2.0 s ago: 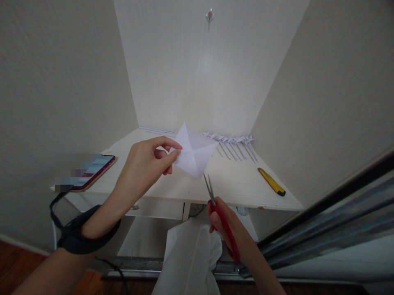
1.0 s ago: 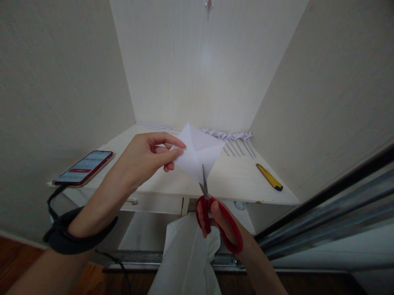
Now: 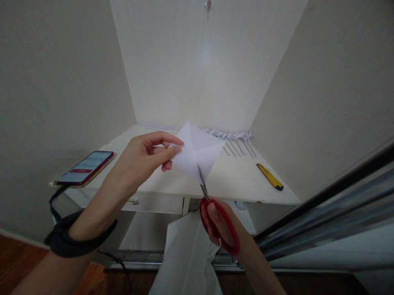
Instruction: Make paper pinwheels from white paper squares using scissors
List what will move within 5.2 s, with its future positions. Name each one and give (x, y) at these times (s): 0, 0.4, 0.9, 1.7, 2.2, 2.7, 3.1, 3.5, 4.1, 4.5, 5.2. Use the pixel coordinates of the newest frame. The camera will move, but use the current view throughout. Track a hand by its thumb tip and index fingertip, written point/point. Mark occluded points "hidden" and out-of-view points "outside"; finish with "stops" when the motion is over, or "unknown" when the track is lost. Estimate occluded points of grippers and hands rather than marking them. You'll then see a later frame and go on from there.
creased white paper square: (194, 151) (197, 149) (199, 153) (202, 157) (203, 157) (203, 157) (200, 156) (180, 151) (197, 170) (197, 162) (196, 164)
red-handled scissors: (208, 202) (209, 202) (208, 202) (209, 198) (209, 196) (209, 197) (209, 198) (220, 216) (234, 179) (237, 186) (207, 207)
left hand: (182, 150)/(183, 145) (194, 163)/(186, 180) (196, 170)/(184, 192) (198, 173)/(184, 192) (200, 174)/(185, 194) (200, 176)/(187, 195) (196, 174)/(185, 194) (175, 165)/(173, 167) (189, 171)/(187, 170) (189, 166)/(182, 178) (191, 161)/(187, 168)
right hand: (206, 202)/(204, 220) (209, 204)/(203, 221) (208, 204)/(201, 218) (206, 198)/(199, 215) (206, 194)/(200, 212) (206, 194)/(198, 213) (204, 201)/(198, 214) (207, 234)/(215, 233) (208, 188)/(220, 189) (219, 191)/(221, 198) (210, 211)/(200, 224)

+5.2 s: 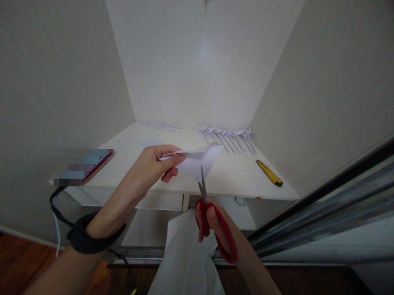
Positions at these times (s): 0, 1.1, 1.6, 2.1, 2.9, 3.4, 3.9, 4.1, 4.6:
left hand: (189, 157)/(185, 164) (189, 160)/(185, 165) (190, 158)/(187, 160) (194, 163)/(187, 181) (197, 173)/(187, 194) (201, 178)/(187, 194) (201, 178)/(187, 196) (202, 178)/(186, 196) (199, 176)/(185, 196)
right hand: (208, 206)/(199, 220) (209, 203)/(197, 218) (206, 203)/(203, 217) (203, 201)/(204, 216) (203, 199)/(200, 216) (205, 196)/(202, 212) (203, 194)/(201, 212) (200, 195)/(201, 213) (200, 199)/(201, 216)

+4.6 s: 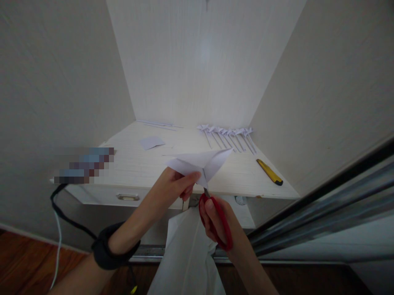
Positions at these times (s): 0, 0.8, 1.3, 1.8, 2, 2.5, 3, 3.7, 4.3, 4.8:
creased white paper square: (201, 163) (195, 175) (204, 163) (195, 151) (194, 148) (197, 150) (199, 153) stops
red-handled scissors: (207, 197) (239, 179) (243, 180) (235, 199) (218, 216) (209, 208) stops
left hand: (200, 174)/(187, 194) (183, 180)/(189, 172) (206, 183)/(198, 194) (195, 169)/(181, 186) (194, 166)/(181, 182) (196, 167)/(183, 187) (198, 169)/(183, 190) stops
right hand: (202, 198)/(203, 214) (216, 185)/(228, 187) (218, 181)/(229, 185) (233, 199)/(222, 213) (219, 217)/(211, 230) (209, 211)/(206, 231) (215, 208)/(206, 228) (217, 209)/(209, 232) (210, 210)/(207, 229) (212, 211)/(206, 232)

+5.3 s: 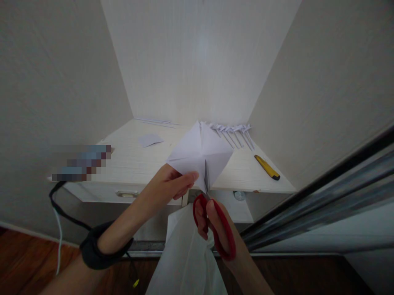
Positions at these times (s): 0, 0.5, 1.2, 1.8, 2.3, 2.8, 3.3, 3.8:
creased white paper square: (201, 155) (200, 153) (205, 157) (204, 158) (178, 153) (197, 188) (210, 170) (195, 151)
red-handled scissors: (207, 198) (206, 196) (207, 194) (207, 194) (207, 231) (238, 176) (254, 172) (248, 182)
left hand: (196, 174)/(183, 190) (195, 172)/(181, 189) (199, 177)/(181, 192) (201, 178)/(184, 193) (174, 165)/(172, 163) (187, 186)/(191, 181) (197, 177)/(195, 180) (195, 167)/(190, 177)
right hand: (209, 200)/(199, 218) (203, 195)/(198, 215) (205, 192)/(200, 212) (203, 193)/(199, 212) (201, 238)/(204, 246) (215, 188)/(227, 187) (225, 177)/(236, 180) (243, 185)/(232, 192)

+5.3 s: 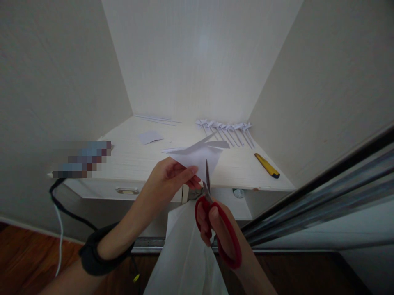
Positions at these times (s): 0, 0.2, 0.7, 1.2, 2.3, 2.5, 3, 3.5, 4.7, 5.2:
creased white paper square: (197, 155) (197, 156) (199, 157) (204, 165) (198, 157) (191, 161) (184, 162) (184, 164) (190, 179) (194, 200)
red-handled scissors: (209, 200) (210, 200) (210, 200) (211, 198) (206, 200) (201, 210) (228, 170) (224, 159) (207, 155) (207, 155)
left hand: (199, 168)/(199, 175) (200, 168)/(199, 177) (202, 168)/(201, 181) (207, 182)/(200, 194) (195, 163)/(192, 172) (188, 157)/(187, 163) (181, 157)/(179, 155) (182, 158)/(179, 157) (191, 169)/(183, 163) (194, 176)/(196, 173)
right hand: (215, 206)/(201, 220) (212, 205)/(204, 219) (206, 206)/(203, 220) (211, 197)/(196, 207) (200, 203)/(202, 218) (195, 219)/(196, 227) (230, 175)/(230, 172) (223, 162)/(227, 159) (211, 162)/(206, 163) (203, 171)/(200, 171)

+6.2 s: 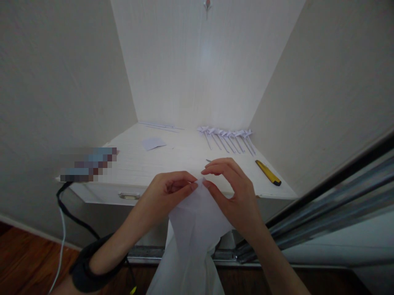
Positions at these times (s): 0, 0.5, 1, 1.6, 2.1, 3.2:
right hand: (206, 180)/(203, 176) (207, 183)/(204, 184) (204, 186)/(204, 188) (202, 186)/(203, 188) (204, 182)/(203, 184) (207, 191)/(208, 192)

